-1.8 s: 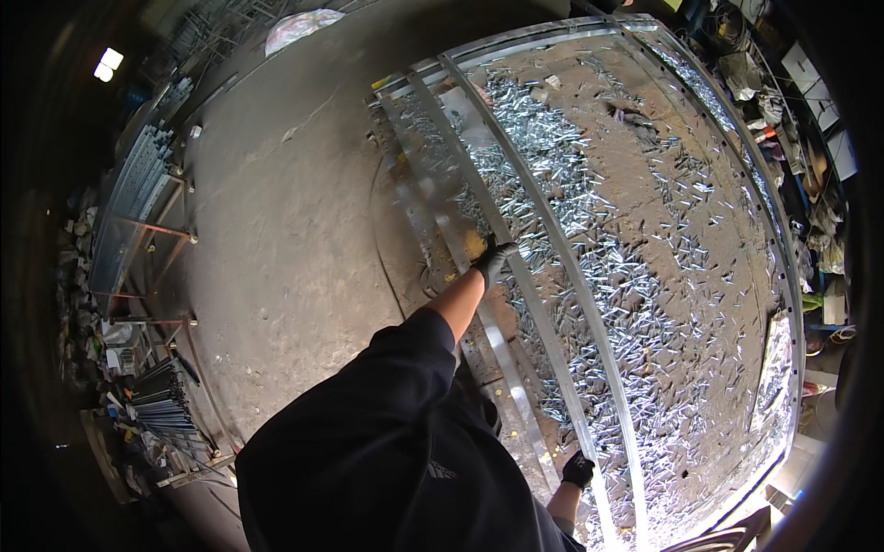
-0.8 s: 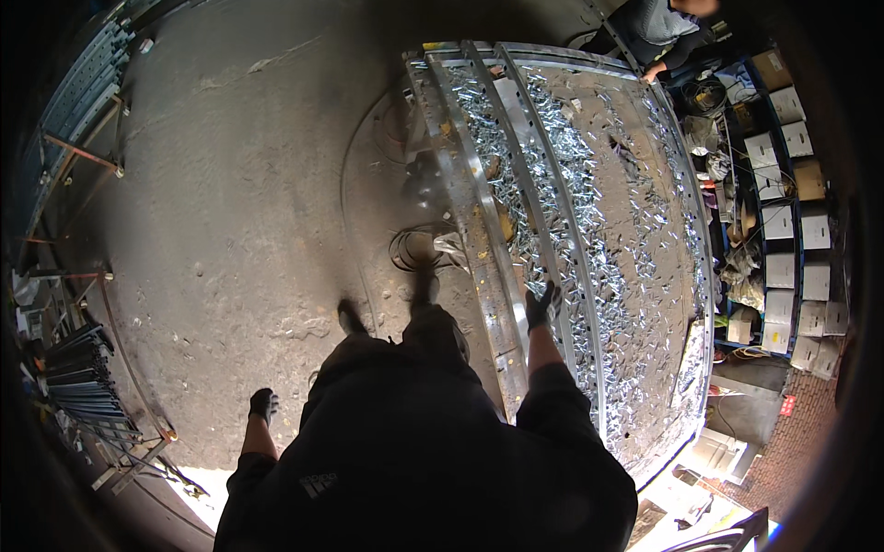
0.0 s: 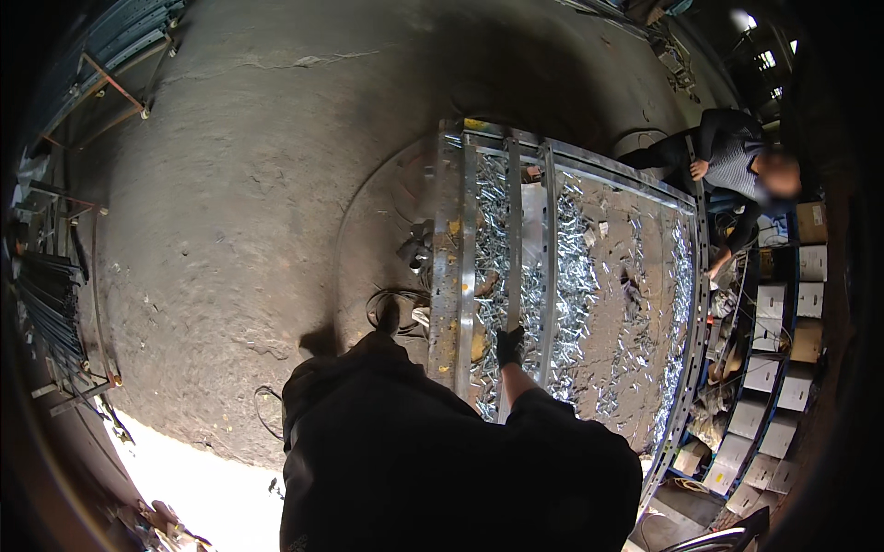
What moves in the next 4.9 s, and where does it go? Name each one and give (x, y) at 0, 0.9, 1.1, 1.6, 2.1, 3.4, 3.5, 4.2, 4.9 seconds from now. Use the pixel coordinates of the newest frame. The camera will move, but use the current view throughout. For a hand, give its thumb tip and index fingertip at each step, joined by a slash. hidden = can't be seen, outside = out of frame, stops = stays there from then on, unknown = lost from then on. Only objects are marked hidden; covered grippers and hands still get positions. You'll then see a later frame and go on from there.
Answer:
bundle of thin steel bars: hidden hidden hidden hidden (41, 266) (42, 256) (43, 254) (30, 242) (27, 243)
left hand: (291, 448)/(293, 447) (248, 407)/(254, 408) (193, 394)/(196, 389) (164, 367)/(170, 366) (120, 332)/(126, 336) (65, 246)/(70, 259) (65, 246)/(71, 257) (53, 226)/(54, 245) (53, 222)/(61, 225)
right hand: (495, 328)/(516, 319) (295, 273)/(305, 258) (238, 264)/(247, 254) (163, 200)/(170, 196) (73, 229)/(82, 233) (69, 248)/(71, 252) (70, 245)/(72, 248) (54, 228)/(55, 238) (46, 234)/(50, 238)

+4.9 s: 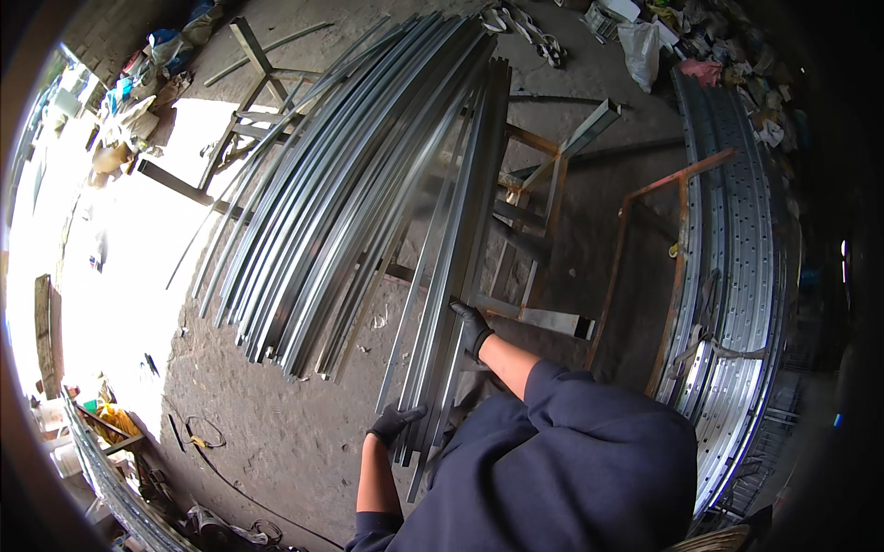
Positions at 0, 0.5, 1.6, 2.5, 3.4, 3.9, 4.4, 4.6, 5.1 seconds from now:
bundle of thin steel bars: (464, 228) (468, 248) (401, 467) outside outside outside outside outside outside
left hand: (421, 413)/(414, 407) (401, 500)/(398, 488) (402, 537)/(367, 526) outside outside outside outside outside outside/(226, 551)
right hand: (450, 302)/(442, 297) (491, 269)/(456, 282) (400, 355)/(390, 378) (199, 486)/(203, 500) outside outside outside outside outside

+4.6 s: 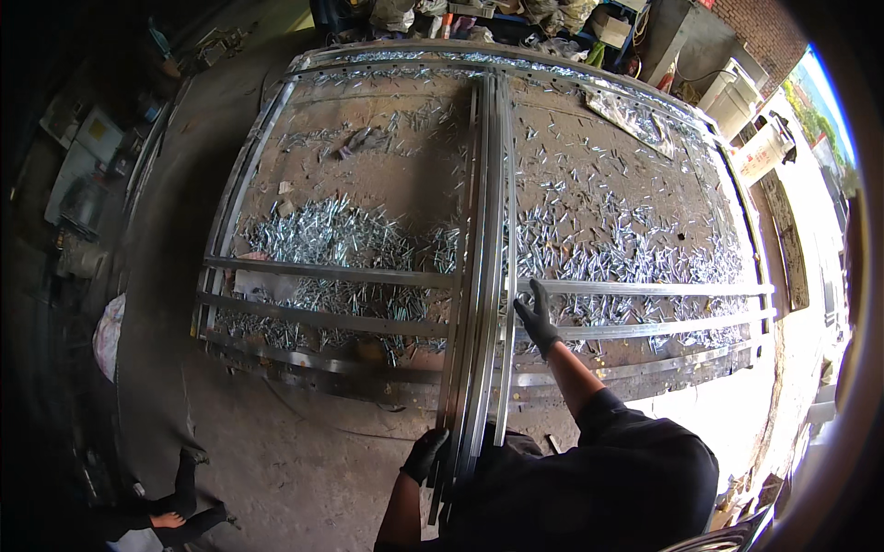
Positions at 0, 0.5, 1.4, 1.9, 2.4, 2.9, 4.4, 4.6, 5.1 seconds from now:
bundle of thin steel bars: (485, 269) (469, 326) stops
thin steel bar: hidden hidden (406, 308) (337, 259) (285, 271) (245, 349) (226, 407) (224, 412) (238, 414)
left hand: (446, 436)/(450, 434) (385, 549)/(386, 543) (277, 534)/(280, 526) (226, 462)/(225, 451) (196, 395)/(200, 395) (217, 432)/(221, 430) (234, 362)/(238, 361) (229, 364)/(233, 365) (174, 391)/(175, 389)
right hand: (516, 302)/(532, 280) (485, 453)/(503, 428) (393, 446)/(399, 416) (274, 393)/(296, 376) (237, 401)/(238, 404) (228, 465)/(225, 460) (218, 514)/(220, 518) (222, 510)/(222, 514) (238, 481)/(238, 484)

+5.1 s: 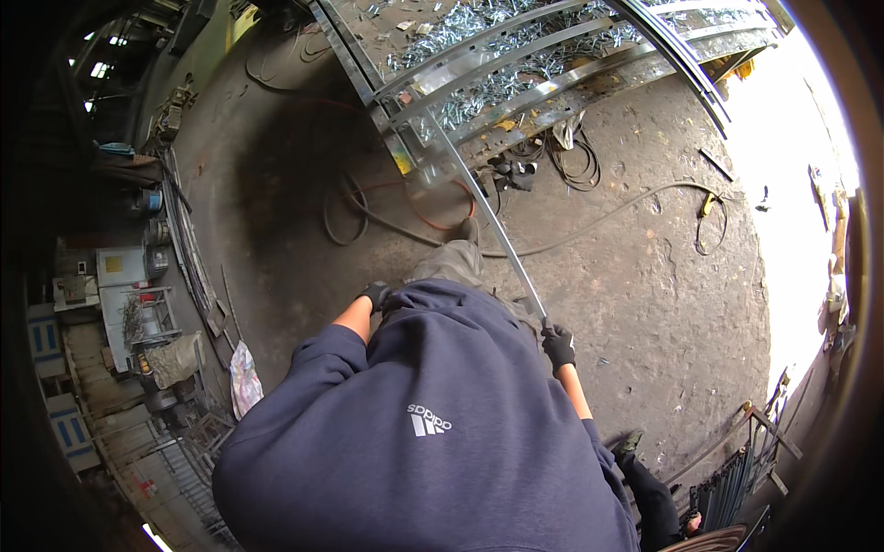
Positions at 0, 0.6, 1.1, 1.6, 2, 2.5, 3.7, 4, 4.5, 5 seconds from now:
thin steel bar: (500, 235) (489, 210) (460, 168) (416, 97) (409, 92) (407, 87) (400, 86) (401, 88) (404, 93) (409, 100)
left hand: (395, 299)/(393, 299) (390, 216)/(391, 216) (396, 176)/(399, 176) (404, 92)/(391, 83) (413, 85)/(399, 92) (415, 85)/(405, 94) (408, 88)/(401, 91) (407, 94)/(401, 97) (412, 102)/(401, 103) (412, 92)/(405, 97)
right hand: (546, 323)/(543, 333) (546, 325)/(544, 337) (513, 258)/(512, 273) (495, 245)/(508, 239) (481, 222)/(495, 232) (477, 206)/(485, 211) (475, 208)/(479, 213) (474, 202)/(478, 208) (478, 208)/(480, 222) (483, 219)/(486, 235)

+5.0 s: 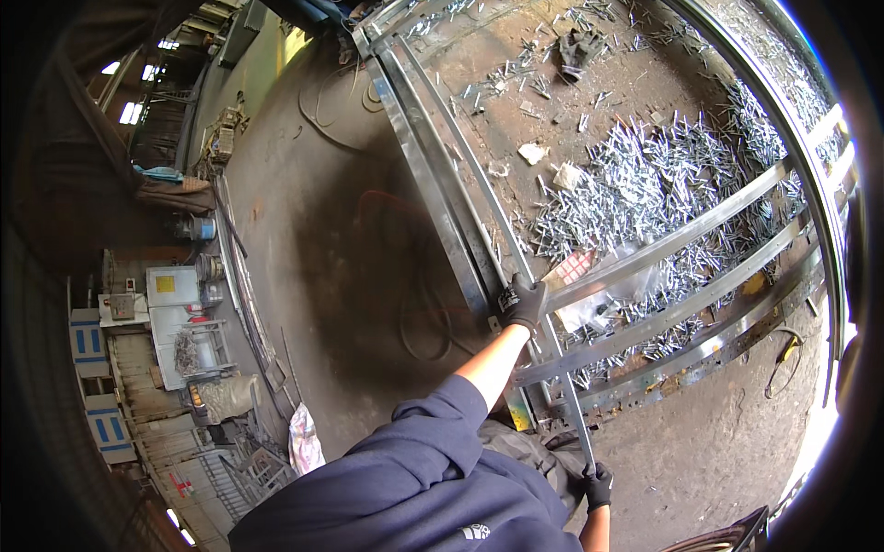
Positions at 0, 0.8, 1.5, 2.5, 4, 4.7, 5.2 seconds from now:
thin steel bar: (530, 283) (520, 269) (517, 266) (507, 235) (497, 227) (524, 274) (524, 274)
thin steel bar: hidden hidden hidden hidden (773, 173) (712, 233) (712, 248)
thin steel bar: hidden hidden hidden hidden (784, 182) (778, 255) (778, 255)
left hand: (537, 279)/(525, 278) (529, 266)/(519, 271) (523, 264)/(510, 266) (540, 276)/(534, 272) (569, 430)/(569, 416) (601, 456)/(604, 443) (589, 470)/(595, 460)
right hand: (588, 464)/(586, 475) (588, 455)/(584, 465) (585, 455)/(583, 464) (569, 411)/(571, 408) (768, 375)/(773, 369) (677, 408)/(672, 397) (665, 400)/(658, 396)

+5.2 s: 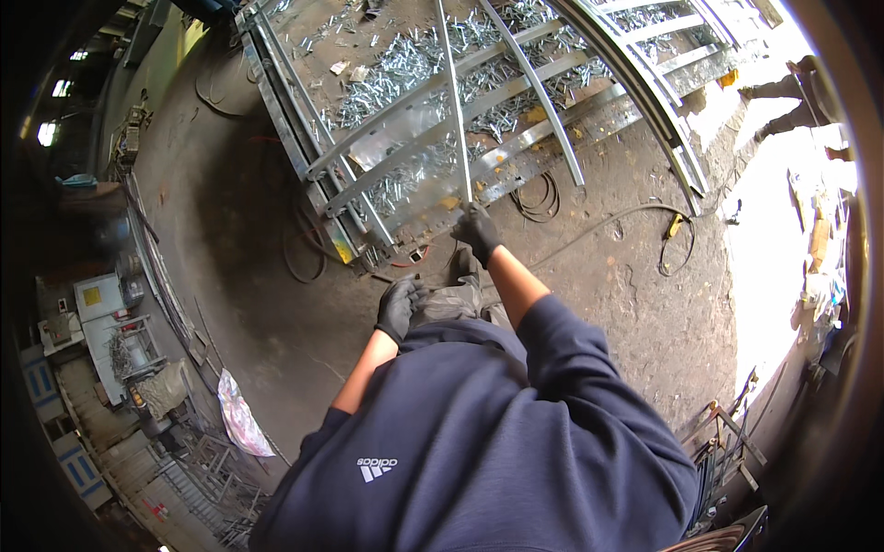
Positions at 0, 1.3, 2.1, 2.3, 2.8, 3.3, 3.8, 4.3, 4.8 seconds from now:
thin steel bar: (452, 76) (472, 281) (480, 302) (483, 303) (501, 310) (490, 307) (458, 253) (392, 156) (389, 148)
left hand: (407, 280)/(414, 275) (451, 238)/(456, 242) (418, 254)/(424, 254) (394, 261)/(400, 263) (390, 262)/(392, 264) (385, 305)/(382, 303) (372, 243)/(376, 237) (384, 170)/(371, 156) (402, 155)/(402, 165)
right hand: (462, 209)/(458, 210) (554, 418)/(554, 417) (525, 393)/(523, 399) (527, 394)/(524, 400) (550, 392)/(548, 399) (527, 375)/(526, 384) (516, 356)/(514, 364) (430, 237)/(438, 221) (493, 316)/(486, 327)

